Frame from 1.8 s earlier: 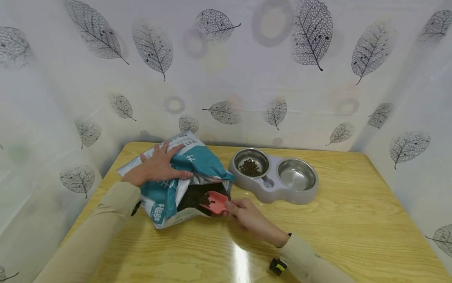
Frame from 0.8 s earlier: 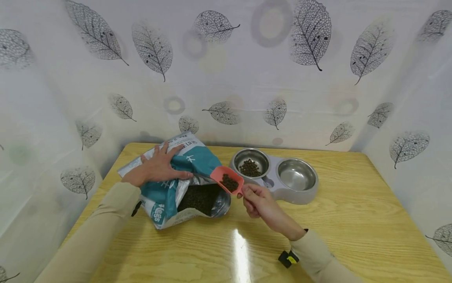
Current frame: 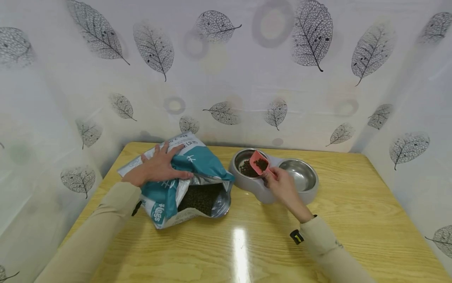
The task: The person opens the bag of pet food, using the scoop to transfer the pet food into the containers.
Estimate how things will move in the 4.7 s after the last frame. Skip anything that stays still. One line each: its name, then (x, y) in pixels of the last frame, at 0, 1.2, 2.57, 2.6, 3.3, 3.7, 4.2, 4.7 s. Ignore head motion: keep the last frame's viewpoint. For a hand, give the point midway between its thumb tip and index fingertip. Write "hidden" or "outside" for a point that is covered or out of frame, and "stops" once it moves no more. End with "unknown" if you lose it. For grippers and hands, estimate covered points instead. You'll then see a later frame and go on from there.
pink plastic scoop: (261, 164) (255, 164) (215, 207) (214, 207) (218, 201) (222, 190) (239, 176) (262, 164)
right hand: (265, 174) (262, 176) (222, 212) (221, 212) (228, 208) (236, 202) (249, 189) (268, 175)

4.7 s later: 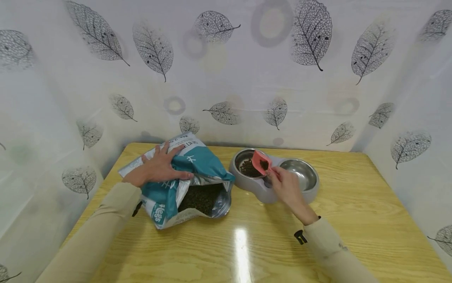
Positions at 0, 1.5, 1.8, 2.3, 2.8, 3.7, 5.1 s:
pink plastic scoop: (262, 164) (224, 202) (220, 196) (215, 204) (213, 206) (217, 200) (258, 167)
right hand: (268, 175) (233, 214) (228, 210) (220, 216) (217, 214) (229, 208) (263, 177)

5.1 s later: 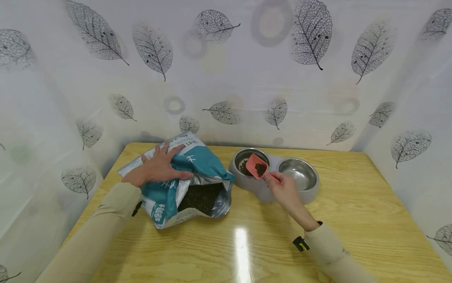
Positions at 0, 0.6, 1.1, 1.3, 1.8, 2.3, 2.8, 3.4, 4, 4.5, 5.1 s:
pink plastic scoop: (258, 167) (258, 162) (256, 162) (244, 178) (224, 207) (216, 204) (218, 201) (222, 188) (245, 167) (261, 161) (265, 161)
right hand: (263, 177) (262, 173) (262, 172) (257, 188) (236, 211) (224, 207) (232, 208) (239, 201) (255, 183) (268, 170) (271, 170)

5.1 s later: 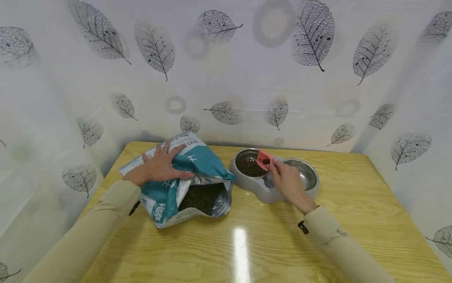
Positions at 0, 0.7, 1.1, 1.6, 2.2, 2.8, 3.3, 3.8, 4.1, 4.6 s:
pink plastic scoop: (266, 161) (263, 162) (249, 189) (224, 207) (215, 202) (219, 201) (218, 201) (221, 188) (233, 180) (261, 167)
right hand: (272, 170) (269, 173) (266, 199) (238, 213) (223, 208) (228, 207) (231, 208) (237, 198) (246, 191) (268, 175)

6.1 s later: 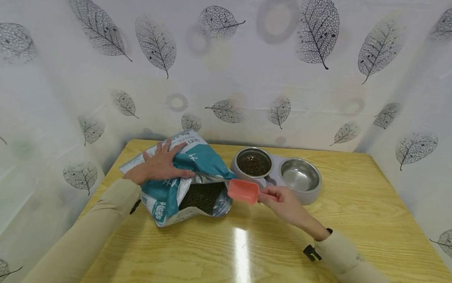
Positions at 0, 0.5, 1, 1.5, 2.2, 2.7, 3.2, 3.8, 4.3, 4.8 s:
pink plastic scoop: (244, 191) (223, 202) (218, 196) (215, 204) (221, 203) (221, 200) (229, 189) (261, 162) (266, 161) (261, 160)
right hand: (258, 199) (233, 214) (227, 209) (221, 210) (228, 211) (236, 209) (246, 203) (270, 174) (270, 168) (265, 169)

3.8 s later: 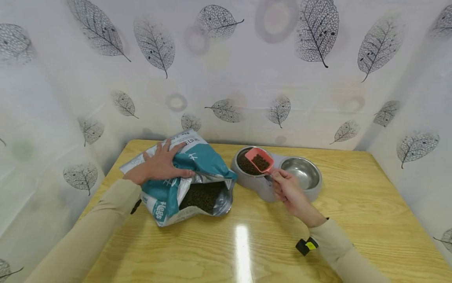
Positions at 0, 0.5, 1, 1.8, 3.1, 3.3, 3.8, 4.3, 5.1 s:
pink plastic scoop: (261, 161) (266, 161) (261, 159) (269, 163) (221, 211) (217, 212) (218, 211) (220, 206) (236, 180)
right hand: (270, 173) (270, 167) (265, 168) (278, 172) (232, 215) (226, 215) (229, 215) (234, 212) (251, 193)

